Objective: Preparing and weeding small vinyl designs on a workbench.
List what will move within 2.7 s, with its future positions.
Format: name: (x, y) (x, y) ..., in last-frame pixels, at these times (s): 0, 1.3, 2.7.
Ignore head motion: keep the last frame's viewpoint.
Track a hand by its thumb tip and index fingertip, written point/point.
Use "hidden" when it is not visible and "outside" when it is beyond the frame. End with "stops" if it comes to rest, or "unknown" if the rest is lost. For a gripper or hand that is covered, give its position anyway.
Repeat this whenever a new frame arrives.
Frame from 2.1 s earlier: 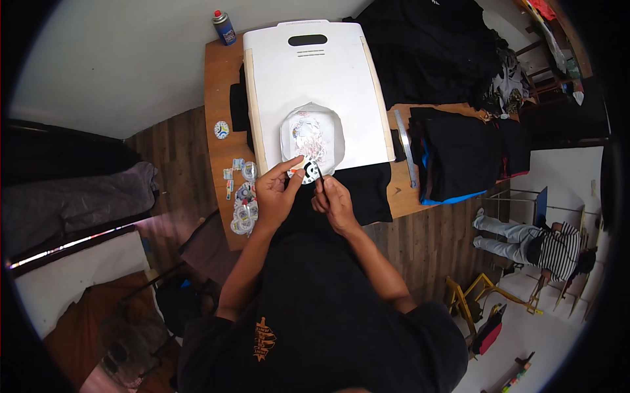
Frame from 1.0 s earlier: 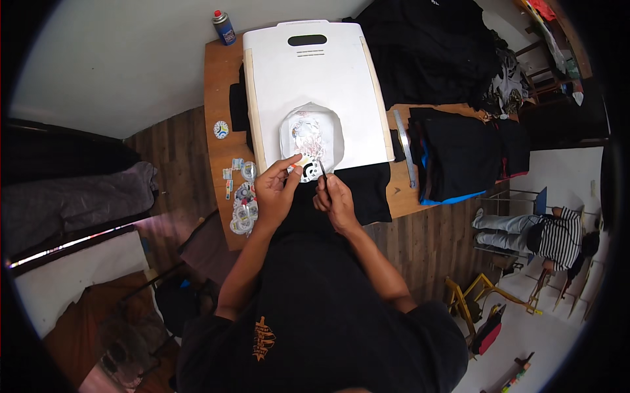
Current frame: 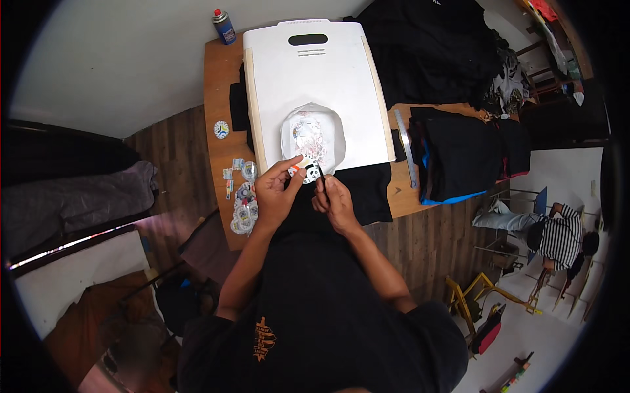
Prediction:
small dark thread snips: (322, 176) (321, 176) (340, 178)
round white sticker with black markings: (307, 169) (306, 172) (246, 169)
left hand: (298, 170)/(295, 153) (296, 169)/(296, 156) (240, 168)/(235, 157)
right hand: (326, 175)/(315, 189) (325, 176)/(314, 189) (342, 175)/(332, 188)

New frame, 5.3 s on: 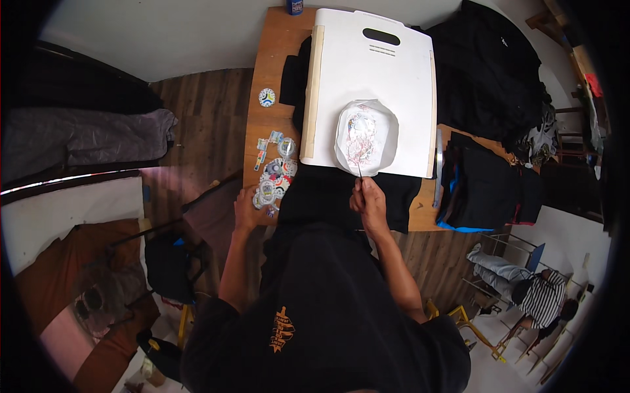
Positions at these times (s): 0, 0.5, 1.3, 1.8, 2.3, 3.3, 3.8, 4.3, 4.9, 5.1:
small dark thread snips: (360, 178) (360, 177) (357, 176) (352, 177) (363, 170) (353, 161) stops
round white sticker with blue and yellow emblem: hidden hidden hidden (253, 176) (304, 141) (338, 147) stops
left hand: (264, 204)/(254, 183) (264, 197)/(256, 180) (260, 192)/(254, 180) (248, 181)/(243, 169) (292, 148)/(294, 129) (332, 146)/(331, 129) stops
right hand: (364, 176)/(352, 187) (364, 176)/(352, 187) (360, 176)/(349, 186) (355, 176)/(344, 187) (366, 166)/(350, 173) (357, 165)/(340, 172) stops

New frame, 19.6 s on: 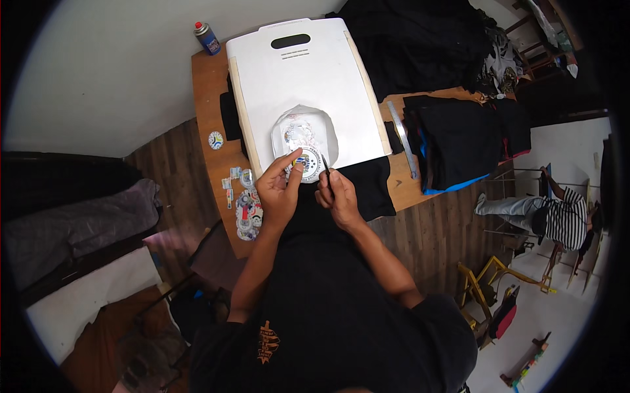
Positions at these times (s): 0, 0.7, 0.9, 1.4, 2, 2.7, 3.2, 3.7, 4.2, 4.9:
small dark thread snips: (327, 171) (325, 171) (325, 171) (327, 170) (330, 168) (336, 166) (340, 160) (327, 167) (332, 164) (325, 163)
round white sticker with blue and yellow emblem: (304, 162) (304, 162) (304, 162) (305, 162) (304, 162) (319, 168) (318, 173) (307, 176) (309, 162) (304, 165)
left hand: (298, 163)/(295, 145) (297, 161)/(295, 146) (297, 161)/(295, 147) (297, 161)/(295, 146) (298, 161)/(293, 143) (308, 170)/(293, 148) (309, 173)/(293, 149) (301, 169)/(284, 146) (305, 168)/(285, 151) (300, 164)/(293, 147)

